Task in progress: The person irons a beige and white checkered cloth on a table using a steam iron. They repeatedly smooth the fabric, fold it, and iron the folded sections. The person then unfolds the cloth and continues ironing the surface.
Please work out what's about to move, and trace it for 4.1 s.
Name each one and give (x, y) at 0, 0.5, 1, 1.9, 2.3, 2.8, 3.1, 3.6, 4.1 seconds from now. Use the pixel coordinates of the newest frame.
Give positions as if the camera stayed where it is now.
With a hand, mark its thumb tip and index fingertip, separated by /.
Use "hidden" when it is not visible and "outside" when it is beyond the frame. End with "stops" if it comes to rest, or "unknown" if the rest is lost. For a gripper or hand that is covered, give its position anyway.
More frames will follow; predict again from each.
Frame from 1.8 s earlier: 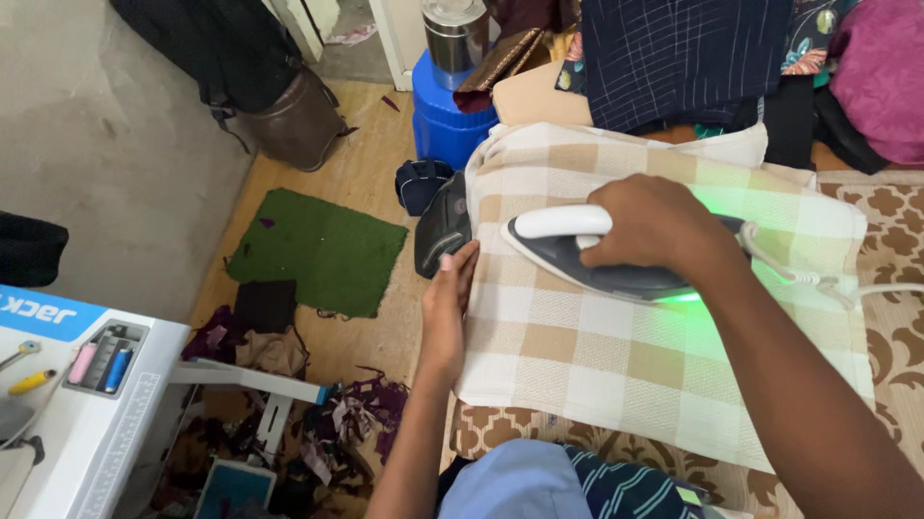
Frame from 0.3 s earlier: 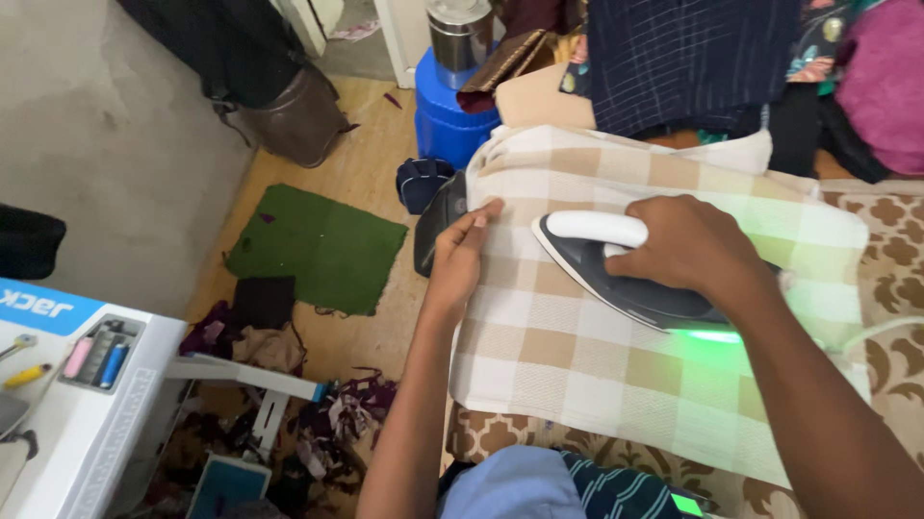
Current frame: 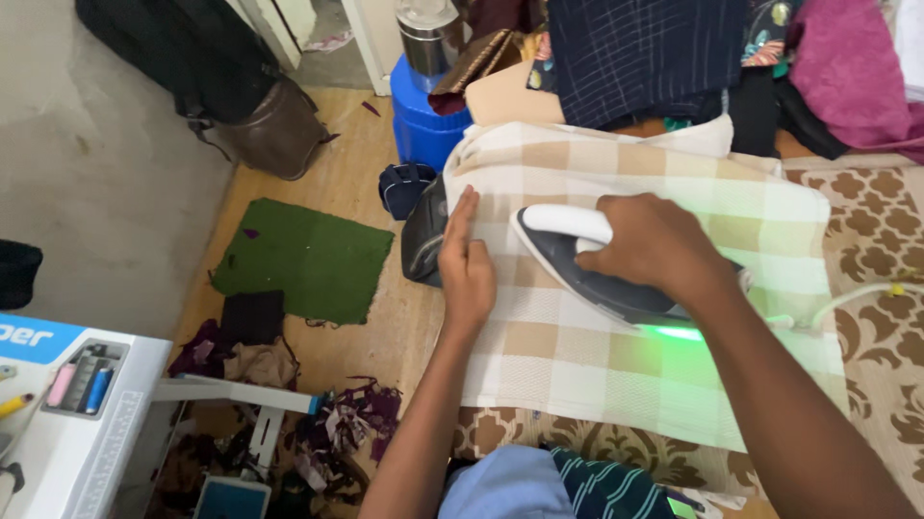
black and white steam iron: (621, 271) (573, 260) (578, 247) (768, 329) (784, 368) (770, 381) (752, 350) (756, 346) (772, 387)
left hand: (474, 245)/(477, 197) (467, 255)/(458, 197) (488, 260)/(471, 207) (539, 253)/(518, 210) (537, 256)/(516, 213) (600, 269)/(592, 219) (636, 278)/(616, 227) stops
right hand: (586, 264)/(603, 235) (528, 250)/(556, 234) (540, 232)/(567, 215) (745, 282)/(787, 273) (754, 313)/(795, 274) (719, 308)/(755, 304) (721, 260)/(745, 223) (754, 255)/(762, 229) (765, 293)/(775, 262)

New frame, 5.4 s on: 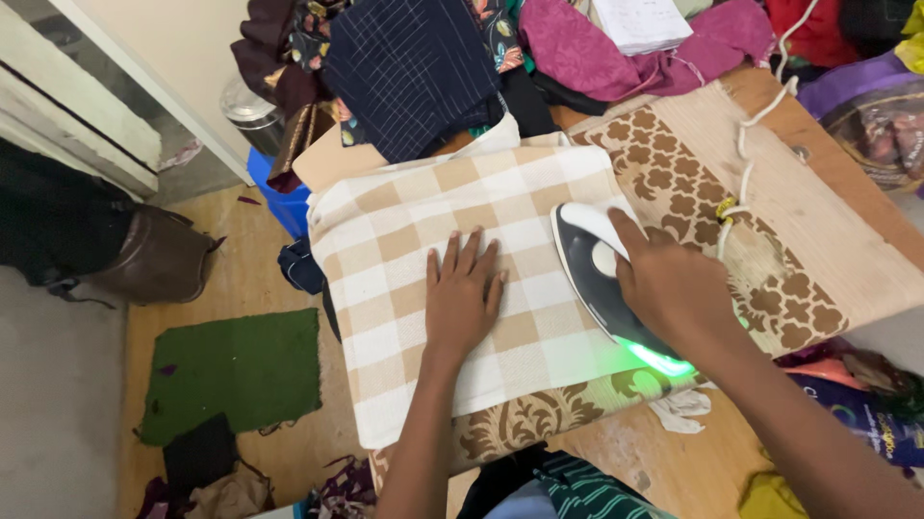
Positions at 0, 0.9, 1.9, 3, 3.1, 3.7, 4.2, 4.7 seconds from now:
black and white steam iron: (614, 285) (704, 240) (788, 174) (781, 186) stops
beige and white checkered cloth: (484, 281) (484, 281) (484, 281) (484, 281) (483, 270) (467, 263) (485, 269) (475, 261)
left hand: (500, 273)/(492, 241) (501, 274)/(493, 244) (712, 265)/(708, 232) (595, 357)/(586, 318) (552, 334)/(550, 313) (519, 335)/(500, 301) (414, 418)/(406, 360) (352, 375)/(364, 346)
right hand: (613, 263)/(614, 213) (694, 208)/(735, 201) (785, 209)/(800, 202) (689, 301)/(691, 278) (671, 315)/(660, 278) (552, 314)/(526, 270) (600, 272)/(583, 239) (627, 271)/(610, 253)

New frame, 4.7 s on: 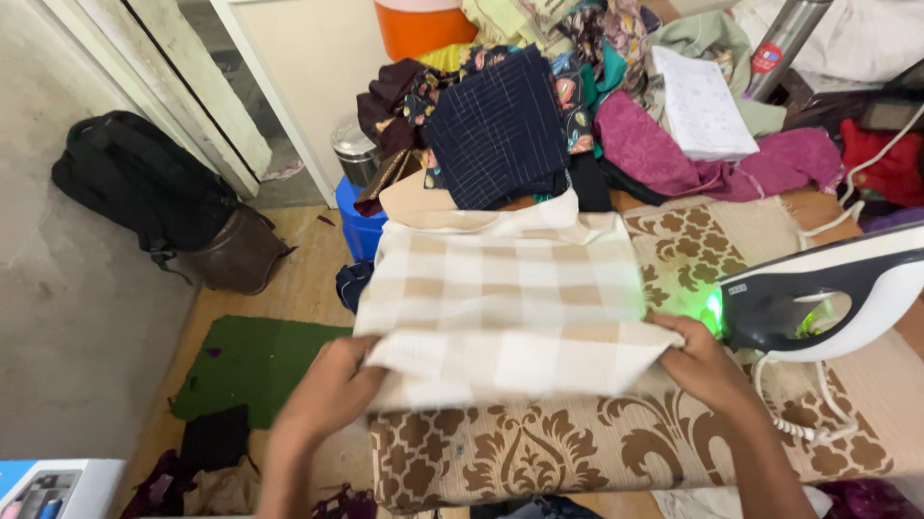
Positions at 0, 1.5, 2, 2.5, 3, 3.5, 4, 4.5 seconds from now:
beige and white checkered cloth: (508, 303) (507, 280) (493, 280) (497, 280) (458, 292) (417, 214) (392, 219) (426, 233)
left hand: (375, 365)/(391, 344) (448, 258)/(447, 232) (515, 389)/(520, 394) (447, 301)/(471, 289) (373, 281)/(397, 265) (441, 206)/(457, 218) (407, 287)/(389, 255) (406, 270)/(389, 269)
right hand: (652, 348)/(638, 327) (591, 252)/(635, 216) (634, 290)/(624, 300) (642, 251)/(621, 270) (537, 344)/(548, 310) (432, 295)/(446, 225) (449, 148)/(455, 164) (415, 188)/(450, 190)

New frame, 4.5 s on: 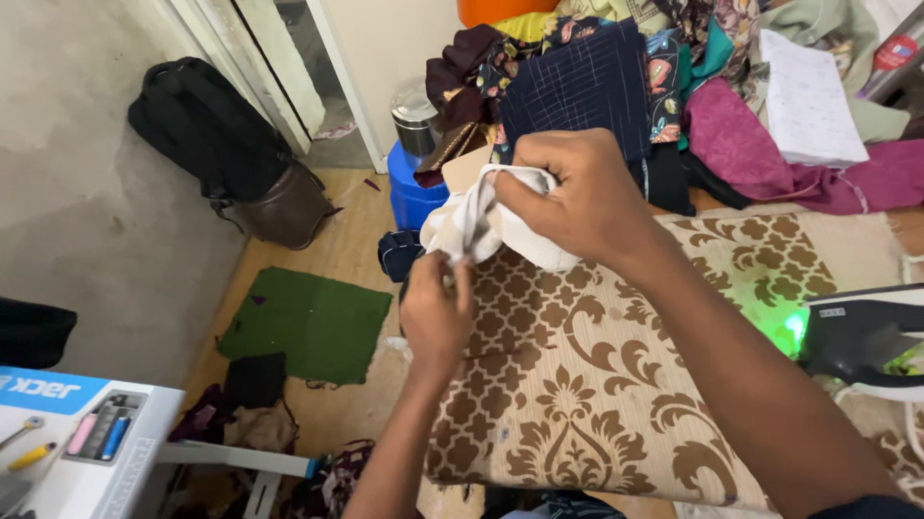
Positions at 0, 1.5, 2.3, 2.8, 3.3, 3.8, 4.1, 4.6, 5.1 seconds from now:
beige and white checkered cloth: (484, 223) (510, 264) (550, 267) (540, 357) (531, 342) (564, 332) (551, 354) (539, 354) (563, 383)
left hand: (463, 261)/(446, 257) (356, 280)/(375, 285) (396, 291)/(401, 277) (455, 424)/(445, 393) (480, 343)/(476, 335) (483, 363)/(487, 381) (502, 409)/(493, 391) (448, 348)/(452, 334) (530, 451)/(524, 447)
right hand: (500, 180)/(535, 185) (673, 195)/(686, 203) (903, 324)/(854, 322) (672, 375)/(673, 357) (602, 334)/(597, 322) (776, 332)/(772, 330) (686, 420)/(698, 403) (616, 307)/(621, 308) (687, 394)/(692, 396)

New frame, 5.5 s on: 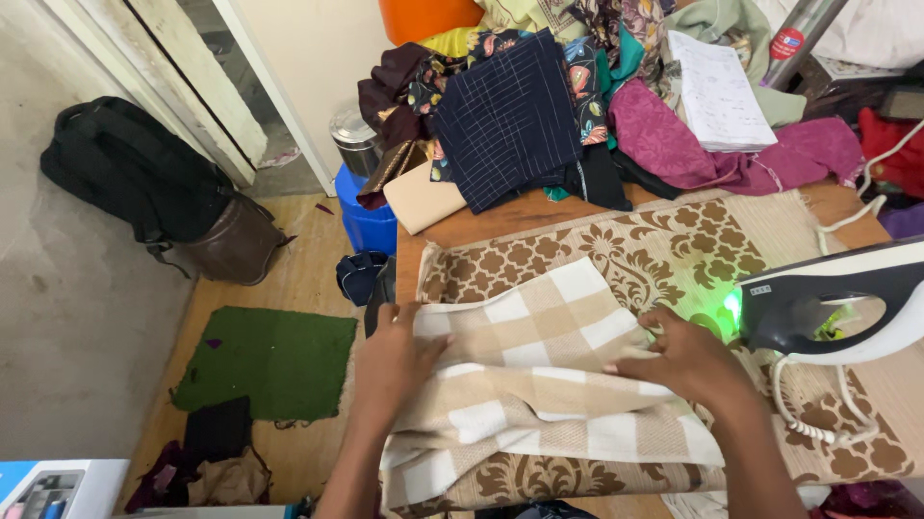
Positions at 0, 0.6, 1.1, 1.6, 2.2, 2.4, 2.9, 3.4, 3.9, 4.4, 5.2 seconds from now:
beige and white checkered cloth: (531, 382) (481, 390) (512, 350) (523, 347) (515, 330) (519, 333) (511, 369) (510, 381) (517, 356) (522, 367) (513, 348)
left hand: (447, 338)/(419, 304) (366, 352)/(346, 340) (373, 326)/(380, 310) (443, 267)/(440, 229) (476, 455)/(474, 417) (463, 432)/(468, 406) (459, 449)/(431, 482) (444, 290)/(440, 301) (459, 277)/(443, 264) (420, 242)/(411, 228) (438, 231)/(416, 223)
right hand: (613, 368)/(640, 330) (561, 379)/(570, 337) (602, 241)/(599, 235) (628, 257)/(635, 251) (633, 382)/(634, 369) (674, 384)/(667, 363) (671, 449)/(672, 461) (594, 318)/(619, 315) (627, 271)/(641, 267) (594, 241)/(606, 241) (592, 212)/(608, 206)

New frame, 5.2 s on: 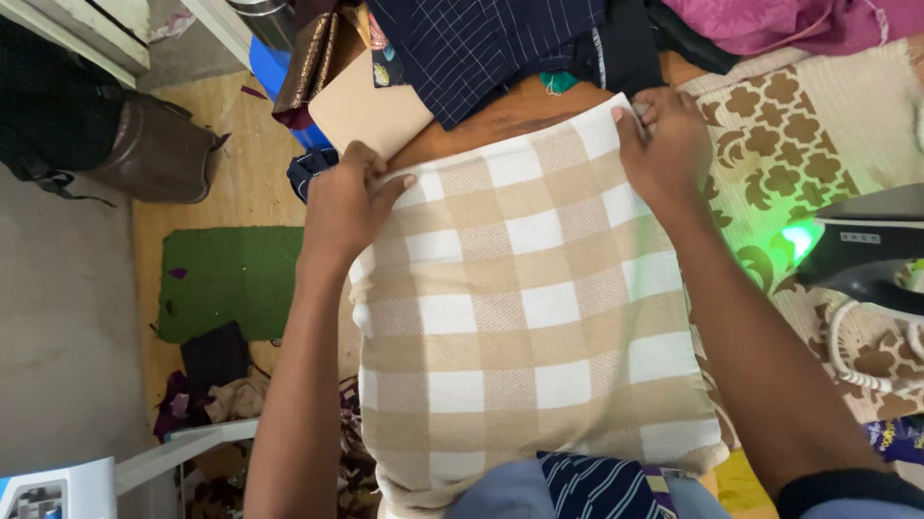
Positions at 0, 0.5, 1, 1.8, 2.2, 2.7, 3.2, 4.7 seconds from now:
black and white steam iron: (871, 251) (871, 251) (871, 251) (871, 251) (871, 251) (871, 251) (871, 251) outside
beige and white checkered cloth: (527, 303) (512, 311) (530, 322) (541, 344) (540, 348) (534, 334) stops
left hand: (411, 181)/(378, 172) (392, 332)/(381, 312) (364, 375)/(365, 375) (411, 435)/(409, 422) (429, 388)/(424, 376) (460, 260)/(400, 207) (533, 249)/(564, 209) (669, 251)/(666, 182)
right hand: (620, 114)/(642, 101) (676, 306)/(697, 298) (726, 320)/(735, 317) (723, 367)/(737, 370) (665, 353)/(704, 282) (588, 272)/(622, 217) (564, 301)/(632, 235) outside

